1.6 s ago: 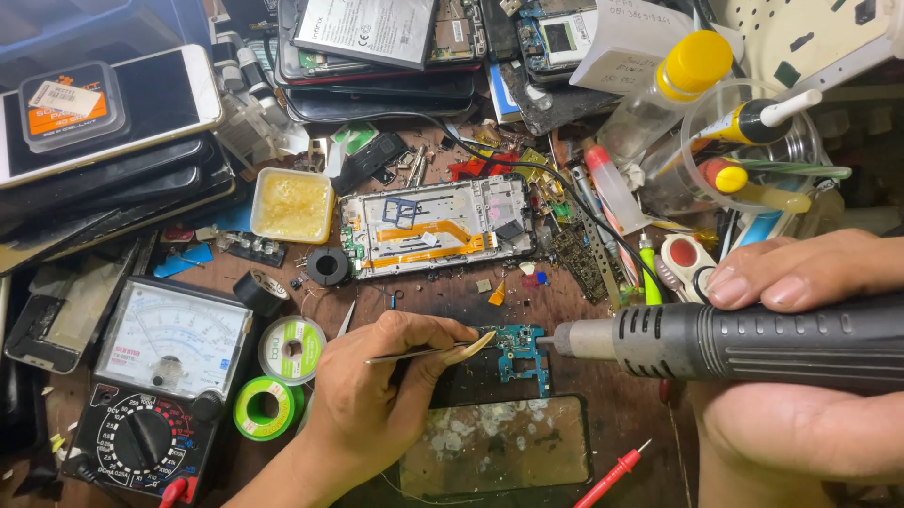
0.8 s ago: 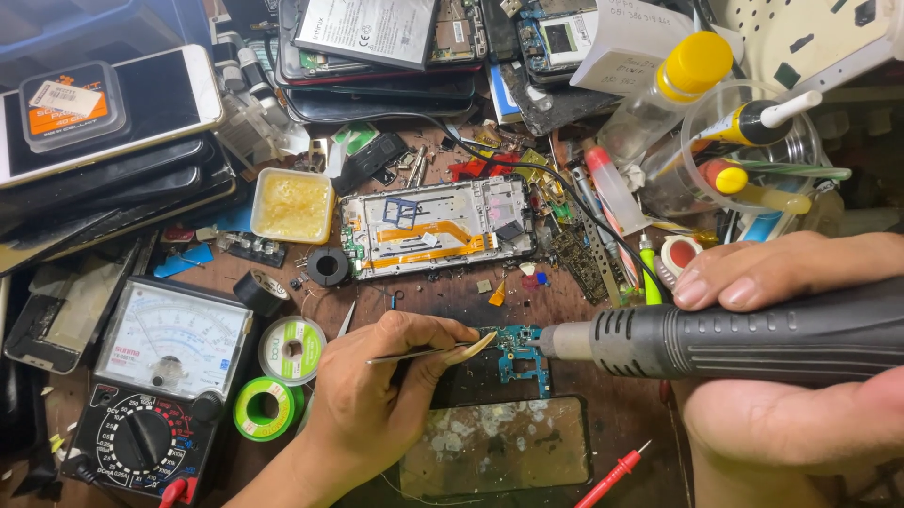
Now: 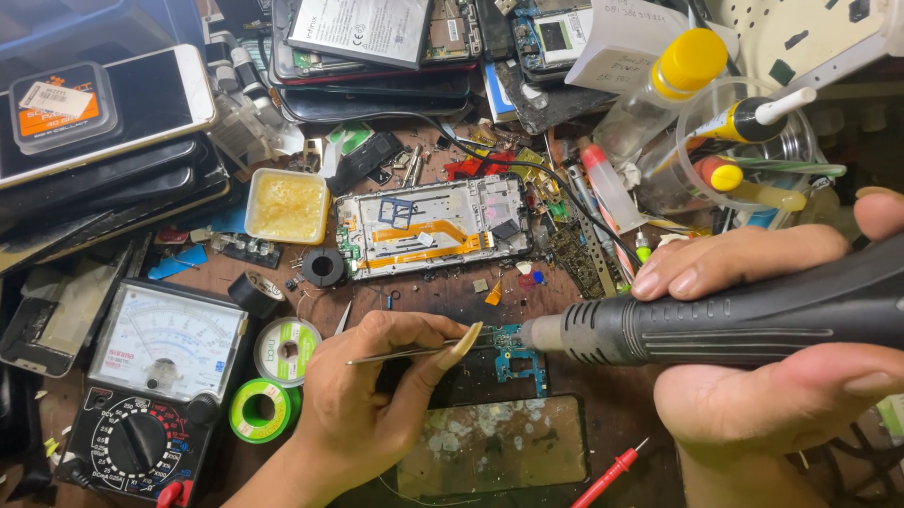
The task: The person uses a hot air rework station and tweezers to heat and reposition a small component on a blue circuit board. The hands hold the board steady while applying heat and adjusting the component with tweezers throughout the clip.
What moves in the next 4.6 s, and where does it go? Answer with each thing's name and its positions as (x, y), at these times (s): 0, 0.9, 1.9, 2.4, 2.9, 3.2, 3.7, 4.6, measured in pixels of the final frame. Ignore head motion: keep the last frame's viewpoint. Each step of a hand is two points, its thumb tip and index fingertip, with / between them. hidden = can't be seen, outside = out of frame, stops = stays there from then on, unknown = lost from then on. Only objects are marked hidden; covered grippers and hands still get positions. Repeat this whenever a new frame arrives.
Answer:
black hot air gun: (706, 327) (725, 323) (700, 325) stops
left hand: (450, 350)/(435, 338) (456, 350)/(436, 339) (454, 353)/(444, 336) (457, 353)/(451, 334) stops
right hand: (892, 383)/(854, 205) (899, 367)/(844, 198) (873, 373)/(828, 202) (869, 368)/(841, 193) (862, 366)/(845, 198) (866, 372)/(843, 194) (869, 367)/(832, 202) (867, 363)/(828, 208)

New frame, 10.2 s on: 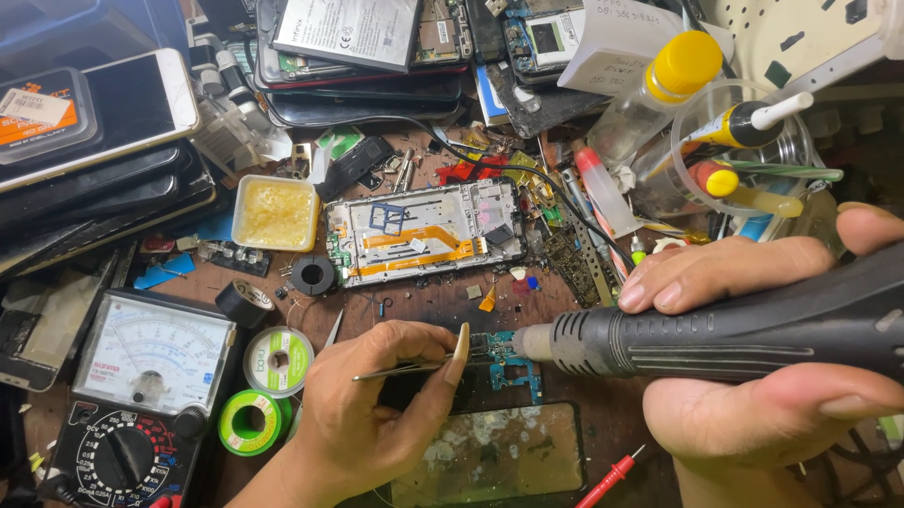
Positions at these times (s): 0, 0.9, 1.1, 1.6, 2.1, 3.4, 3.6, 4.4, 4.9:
black hot air gun: (699, 341) (700, 341) (699, 342) (698, 340) (697, 338) (701, 339) (701, 339) (730, 349) (725, 353)
left hand: (451, 360)/(447, 342) (452, 363)/(449, 345) (452, 362)/(448, 344) (453, 360)/(449, 342) (453, 362)/(450, 343) (455, 361)/(451, 342) (455, 362)/(451, 343) (442, 355)/(420, 345) (444, 357)/(427, 348)
right hand: (877, 403)/(841, 219) (877, 402)/(839, 216) (873, 404)/(837, 217) (870, 397)/(835, 215) (864, 393)/(833, 216) (876, 393)/(837, 217) (879, 398)/(837, 217) (903, 402)/(845, 217) (903, 409)/(851, 218)

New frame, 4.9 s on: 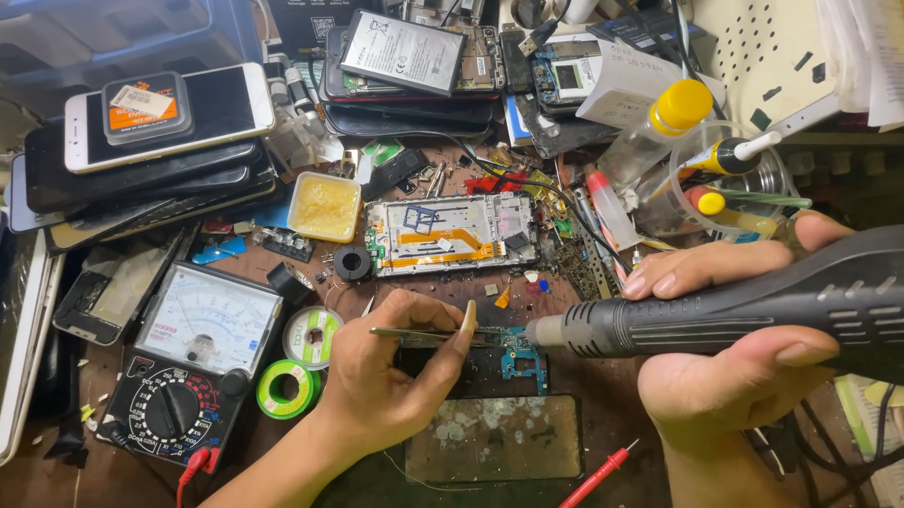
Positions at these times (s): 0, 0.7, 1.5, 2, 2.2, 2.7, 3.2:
right hand: (814, 338)/(799, 223) (808, 344)/(789, 224) (809, 328)/(802, 207) (805, 339)/(799, 218) (810, 343)/(804, 223) (803, 334)/(792, 226) (796, 348)/(783, 238)

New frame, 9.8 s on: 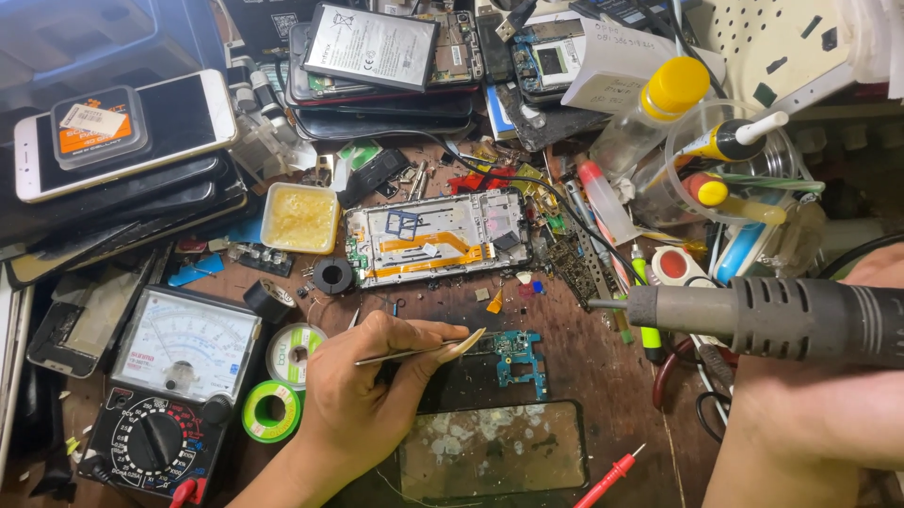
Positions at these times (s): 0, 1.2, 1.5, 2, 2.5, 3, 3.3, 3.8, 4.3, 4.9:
black hot air gun: (822, 323) (788, 324) (785, 324) (774, 328) (757, 330) (759, 330) (759, 330) (758, 330) (759, 331) (729, 325)
left hand: (443, 345)/(425, 349) (447, 351)/(436, 357) stops
right hand: (892, 270)/(872, 319) outside/(865, 289) outside/(862, 289) outside/(850, 290) outside/(825, 292) outside/(828, 298) outside/(827, 294) outside/(826, 296) outside/(827, 299) outside/(768, 303)

